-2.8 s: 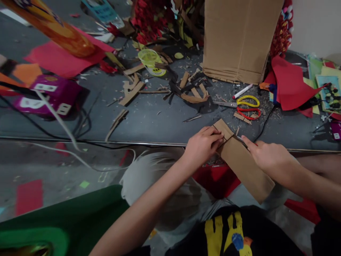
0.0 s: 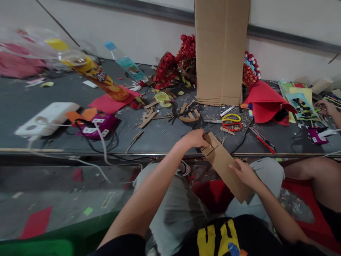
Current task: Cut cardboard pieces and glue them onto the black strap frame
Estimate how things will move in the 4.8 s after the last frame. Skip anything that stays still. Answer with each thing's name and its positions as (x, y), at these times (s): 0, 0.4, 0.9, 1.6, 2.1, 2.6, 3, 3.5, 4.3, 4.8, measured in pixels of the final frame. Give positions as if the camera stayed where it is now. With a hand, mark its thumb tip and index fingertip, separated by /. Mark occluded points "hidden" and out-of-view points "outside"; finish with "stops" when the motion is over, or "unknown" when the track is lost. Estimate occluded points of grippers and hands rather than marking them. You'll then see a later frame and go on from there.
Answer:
red and yellow scissors: (227, 122) (227, 122) (227, 122) (229, 123) (230, 124) (234, 113) (234, 126) (231, 136) stops
long cardboard strip: (230, 169) (236, 149) (226, 134) (216, 100) (211, 93) (214, 71) (214, 49) (225, 88) (230, 97) (232, 99)
small printed cardboard piece: (207, 147) (198, 127) (204, 130) stops
left hand: (210, 147)/(205, 139) (206, 129)/(203, 122) (207, 110)/(210, 112) (187, 101)/(188, 104) (192, 106)/(187, 103) (187, 101)/(184, 102) (187, 95)/(184, 100) (208, 104)/(203, 107) (216, 110)/(211, 112) (217, 112)/(210, 115)
right hand: (231, 166)/(233, 167) (243, 154)/(246, 157) (239, 140)/(241, 140) (229, 127)/(229, 127) (231, 124)/(228, 119) (234, 118)/(233, 111) (228, 133)/(228, 129) (225, 140)/(222, 134) (225, 138)/(222, 128) (227, 139)/(223, 135)

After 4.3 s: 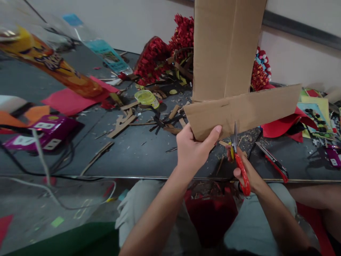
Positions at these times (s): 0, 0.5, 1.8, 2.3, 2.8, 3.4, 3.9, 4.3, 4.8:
red and yellow scissors: (238, 159) (237, 160) (236, 158) (233, 156) (237, 155) (240, 149) (240, 148) (262, 139) (254, 139)
long cardboard strip: (243, 112) (245, 115) (255, 124) (251, 122) (258, 129) (253, 145) (253, 145) (253, 145) (246, 147)
plain cardboard square: hidden hidden hidden hidden hidden (219, 130) (204, 124) (196, 121) (190, 122)
left hand: (219, 126)/(210, 128) (219, 130)/(209, 132) (224, 138)/(217, 139) (217, 132)/(214, 129) (224, 136)/(222, 135) (220, 136)/(214, 125) (202, 121)/(200, 120) (194, 120)/(188, 118) (189, 120)/(182, 118)
right hand: (228, 167)/(224, 146) (231, 171)/(225, 155) (226, 160)/(226, 157) (223, 157)/(227, 161) (227, 155)/(225, 153) (235, 152)/(233, 153) (236, 153)/(235, 151) (256, 143)/(262, 138) (250, 143)/(253, 135)

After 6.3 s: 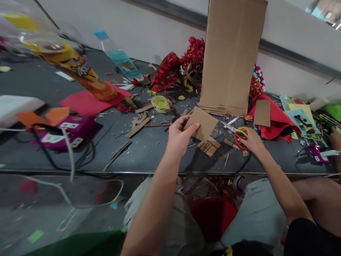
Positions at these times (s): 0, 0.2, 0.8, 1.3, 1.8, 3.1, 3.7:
small printed cardboard piece: (209, 146) (209, 146) (244, 132) (229, 129) (228, 131) (224, 148) (224, 148)
plain cardboard square: (201, 124) (198, 122) (200, 121) (226, 122) (228, 127) (231, 129) (227, 133)
left hand: (200, 125)/(192, 119) (196, 122)/(191, 122) (198, 125)/(195, 118) (223, 127)/(228, 123) (224, 128)/(227, 124) (227, 134)/(223, 131) (229, 138)/(225, 135)
right hand: (240, 139)/(241, 132) (227, 141)/(229, 135) (238, 139)/(239, 137) (226, 143)/(223, 133) (236, 135)/(238, 127) (242, 135)/(244, 132) (238, 139)/(237, 135)

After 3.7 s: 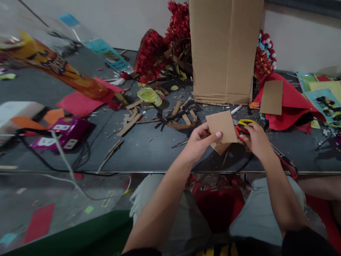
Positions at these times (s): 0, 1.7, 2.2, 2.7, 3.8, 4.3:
red and yellow scissors: (243, 129) hidden hidden (237, 148) hidden (251, 137)
plain cardboard square: (222, 127) (204, 120) (213, 126) (214, 125) (207, 123) (220, 136)
left hand: (222, 134)/(221, 129) (208, 124)/(203, 123) (214, 131)/(211, 129) (212, 131)/(209, 130) (211, 128)/(203, 123) (218, 137)/(217, 130)

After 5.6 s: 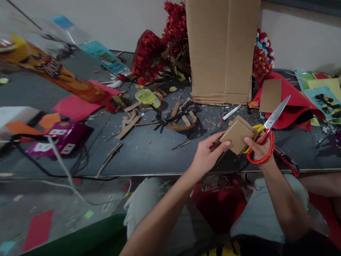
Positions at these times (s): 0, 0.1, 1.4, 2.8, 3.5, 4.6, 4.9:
red and yellow scissors: (265, 132) (264, 132) (253, 141) (236, 151) (236, 154) (239, 153) (240, 153)
small printed cardboard piece: (242, 126) (241, 126) (233, 148) (194, 118) (193, 127) (201, 133) (204, 133)
plain cardboard square: (237, 137) (237, 137) (229, 154) (196, 128) (200, 135) (210, 140) (212, 140)
left hand: (231, 143)/(230, 134) (230, 143)/(229, 134) (234, 162)/(237, 155) (204, 131)/(203, 130) (210, 138)/(208, 134) (220, 145)/(217, 141) (221, 145)/(220, 141)
right hand: (244, 137)/(247, 130) (244, 137)/(246, 130) (235, 153)/(238, 147) (229, 160)/(238, 157) (223, 163)/(234, 155) (229, 158)/(235, 151) (226, 160)/(232, 150)

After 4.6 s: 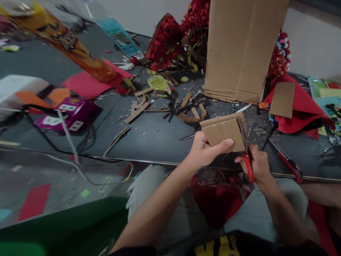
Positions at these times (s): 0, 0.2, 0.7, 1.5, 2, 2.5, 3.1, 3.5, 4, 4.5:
red and yellow scissors: (246, 153) (247, 152) (252, 148) (242, 153) (243, 153) (244, 154) (242, 154) (242, 154) (246, 155) (264, 144)
small printed cardboard piece: (226, 127) (228, 127) (229, 130) (208, 117) (207, 117) (213, 122) (218, 127) (219, 126) (225, 132) (233, 137)
plain cardboard square: (223, 136) (224, 136) (229, 138) (210, 125) (209, 124) (215, 128) (219, 134) (220, 133) (226, 138) (233, 144)
left hand: (234, 142)/(229, 137) (234, 142)/(231, 138) (237, 144)/(235, 139) (221, 129)/(216, 125) (218, 128)/(213, 125) (226, 133)/(221, 131) (229, 139)/(225, 134) (228, 139)/(226, 136) (235, 145)/(232, 140) (238, 151)/(239, 146)
right hand: (235, 156)/(241, 150) (233, 158)/(239, 148) (239, 154)/(242, 152) (239, 167)/(240, 159) (241, 163)/(244, 159) (237, 160)/(244, 157) (233, 160)/(239, 155) (234, 159)/(239, 155) (234, 155)/(240, 154) (257, 152)/(246, 152)

